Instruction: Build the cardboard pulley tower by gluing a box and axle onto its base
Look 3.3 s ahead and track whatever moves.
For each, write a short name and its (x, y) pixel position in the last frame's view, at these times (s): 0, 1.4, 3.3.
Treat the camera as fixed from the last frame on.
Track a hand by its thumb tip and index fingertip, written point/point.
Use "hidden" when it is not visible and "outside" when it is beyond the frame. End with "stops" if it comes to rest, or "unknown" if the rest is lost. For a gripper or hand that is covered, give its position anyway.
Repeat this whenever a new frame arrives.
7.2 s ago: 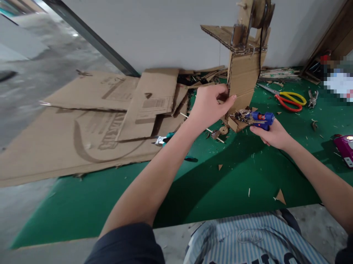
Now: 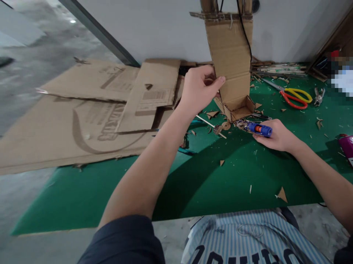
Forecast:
cardboard pulley tower: (230, 54) (213, 44) (218, 48)
blue hot glue gun: (254, 128) (263, 124) (264, 123)
left hand: (227, 79)/(220, 84) (209, 71)/(207, 73) (213, 74)/(211, 75)
right hand: (255, 137)/(263, 140) (267, 131)/(270, 128) (266, 129)/(272, 128)

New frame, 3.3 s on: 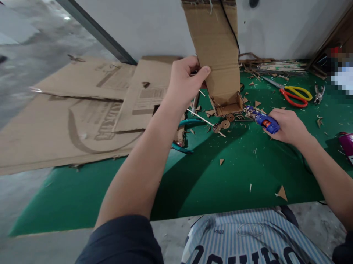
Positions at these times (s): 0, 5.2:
cardboard pulley tower: (216, 44) (232, 55)
blue hot glue gun: (264, 121) (285, 103)
left hand: (211, 71)/(210, 72) (215, 78)/(212, 79)
right hand: (266, 128)/(272, 127) (270, 114)/(268, 116)

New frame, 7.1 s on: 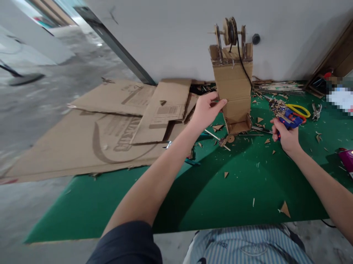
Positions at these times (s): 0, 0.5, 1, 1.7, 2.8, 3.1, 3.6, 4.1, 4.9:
cardboard pulley tower: (233, 82) (235, 80) (238, 82) (240, 83) (237, 79) (237, 80) (239, 80) (238, 76) (230, 75)
blue hot glue gun: (285, 116) (289, 116) (284, 126) (272, 131) (262, 131) (261, 129) (259, 128) (260, 129) (264, 127)
left hand: (226, 102)/(227, 103) (227, 101)/(231, 99) (229, 103)/(229, 105) (232, 104)/(230, 107) (228, 102)/(228, 103) (230, 104)/(229, 102) (231, 104)/(231, 101) (231, 102)/(229, 95) (234, 103)/(226, 95)
right hand: (273, 119)/(273, 125) (276, 119)/(274, 123) (270, 128)/(268, 131) (260, 139)/(265, 143) (254, 139)/(263, 145) (254, 138)/(262, 145) (252, 136)/(257, 144) (252, 137)/(260, 145) (256, 133)/(264, 146)

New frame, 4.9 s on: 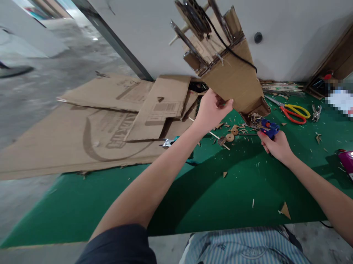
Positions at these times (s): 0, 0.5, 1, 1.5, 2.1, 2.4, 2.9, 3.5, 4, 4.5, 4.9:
cardboard pulley tower: (232, 72) (236, 76) (240, 76) (242, 77) (244, 75) (245, 75) (246, 77) (244, 76) (246, 77) stops
blue hot glue gun: (265, 126) (265, 126) (264, 127) (266, 129) (264, 127) (263, 128) (263, 128) stops
left hand: (235, 101)/(227, 92) (236, 102)/(230, 95) (238, 105)/(233, 97) (236, 104)/(232, 99) (234, 106)/(234, 97) stops
right hand: (257, 132)/(264, 145) (257, 132)/(264, 144) (256, 133)/(263, 145) (259, 134)/(266, 140) (265, 134)/(269, 133) (266, 134)/(269, 134) stops

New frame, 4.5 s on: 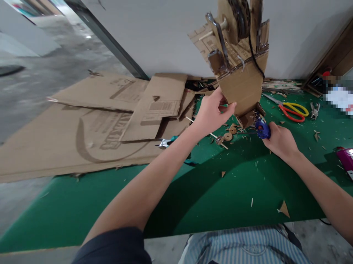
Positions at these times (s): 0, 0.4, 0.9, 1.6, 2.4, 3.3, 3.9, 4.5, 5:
cardboard pulley tower: (243, 73) (244, 74) (245, 74) (244, 75) (243, 71) (243, 70) (246, 71) (248, 71) (251, 75)

